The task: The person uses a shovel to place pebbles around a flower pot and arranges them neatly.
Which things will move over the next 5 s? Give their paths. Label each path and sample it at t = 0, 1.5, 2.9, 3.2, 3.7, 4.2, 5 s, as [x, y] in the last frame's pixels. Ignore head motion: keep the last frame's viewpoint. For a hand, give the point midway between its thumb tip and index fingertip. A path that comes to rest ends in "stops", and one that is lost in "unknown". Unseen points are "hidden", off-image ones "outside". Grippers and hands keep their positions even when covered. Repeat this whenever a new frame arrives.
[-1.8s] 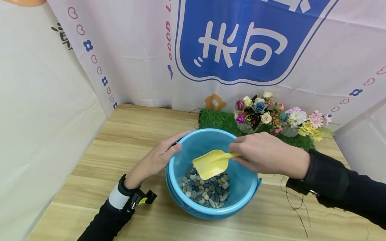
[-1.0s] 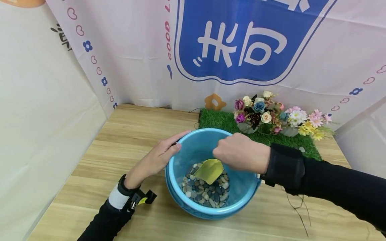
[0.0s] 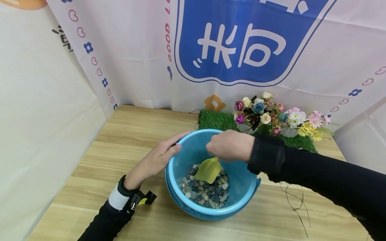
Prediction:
yellow plastic shovel: [209, 170] [209, 175] [207, 190] [207, 189] [210, 187] [213, 186] [217, 184]
right hand: [213, 157] [212, 159] [208, 173] [209, 172] [214, 168] [220, 163] [228, 159]

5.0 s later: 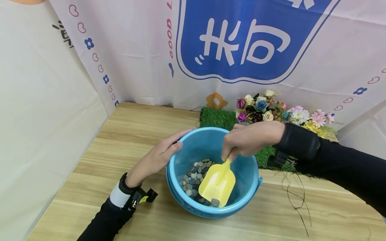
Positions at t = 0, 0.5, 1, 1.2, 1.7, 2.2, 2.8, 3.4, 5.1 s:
yellow plastic shovel: [218, 183] [222, 180] [225, 178] [228, 176] [240, 168] [257, 158] [284, 147] [294, 147] [295, 148]
gray pebble: [215, 202] [218, 200] [220, 196] [223, 193] [233, 183] [249, 170] [274, 153] [284, 149] [281, 145]
right hand: [229, 158] [234, 156] [239, 159] [240, 160] [249, 156] [267, 150] [294, 143] [305, 148] [305, 155]

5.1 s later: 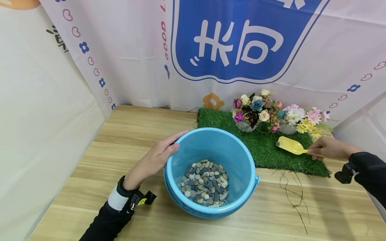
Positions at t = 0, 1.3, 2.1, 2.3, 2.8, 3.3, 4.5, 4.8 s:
yellow plastic shovel: [291, 146] [292, 146] [280, 132] [273, 127] [244, 140] [218, 155] [198, 168] [198, 167]
right hand: [301, 153] [305, 154] [293, 140] [287, 134] [263, 144] [234, 153] [203, 159] [202, 159]

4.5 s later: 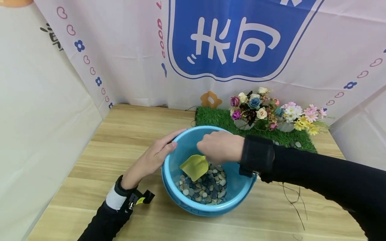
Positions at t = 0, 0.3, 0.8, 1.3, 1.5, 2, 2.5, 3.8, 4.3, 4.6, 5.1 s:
yellow plastic shovel: [195, 167] [196, 166] [197, 170] [200, 170] [200, 177] [198, 179] [196, 182] [201, 182] [205, 181] [211, 174] [226, 158]
round brown-gray pebble: hidden hidden hidden hidden hidden hidden hidden [194, 198] [198, 195] [203, 187] [214, 168]
right hand: [201, 157] [200, 157] [197, 161] [206, 162] [207, 167] [208, 165] [209, 169] [214, 163] [223, 159] [231, 157] [246, 150]

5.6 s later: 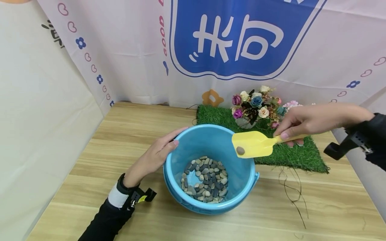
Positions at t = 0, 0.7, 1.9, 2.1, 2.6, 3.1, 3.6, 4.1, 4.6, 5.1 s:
yellow plastic shovel: [255, 145] [285, 140] [276, 142] [274, 142] [272, 143] [279, 144] [283, 133] [249, 133] [218, 140] [208, 156]
round brown-gray pebble: [241, 151] [272, 140] [264, 140] [262, 139] [260, 140] [260, 142] [260, 142] hidden hidden hidden
right hand: [276, 141] [305, 145] [288, 151] [286, 151] [282, 151] [293, 151] [303, 143] [269, 139] [236, 143] [224, 153]

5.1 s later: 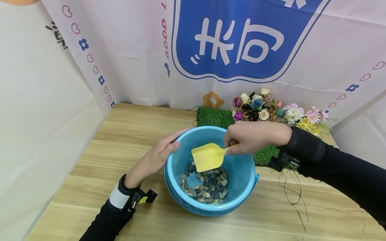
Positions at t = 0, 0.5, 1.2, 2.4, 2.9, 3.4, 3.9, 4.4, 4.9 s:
yellow plastic shovel: [209, 157] [199, 168] [198, 178] [197, 183] [197, 183] [199, 182] [202, 182] stops
right hand: [225, 155] [211, 160] [209, 172] [208, 172] [209, 167] [211, 165] [217, 161] [216, 163] [216, 159]

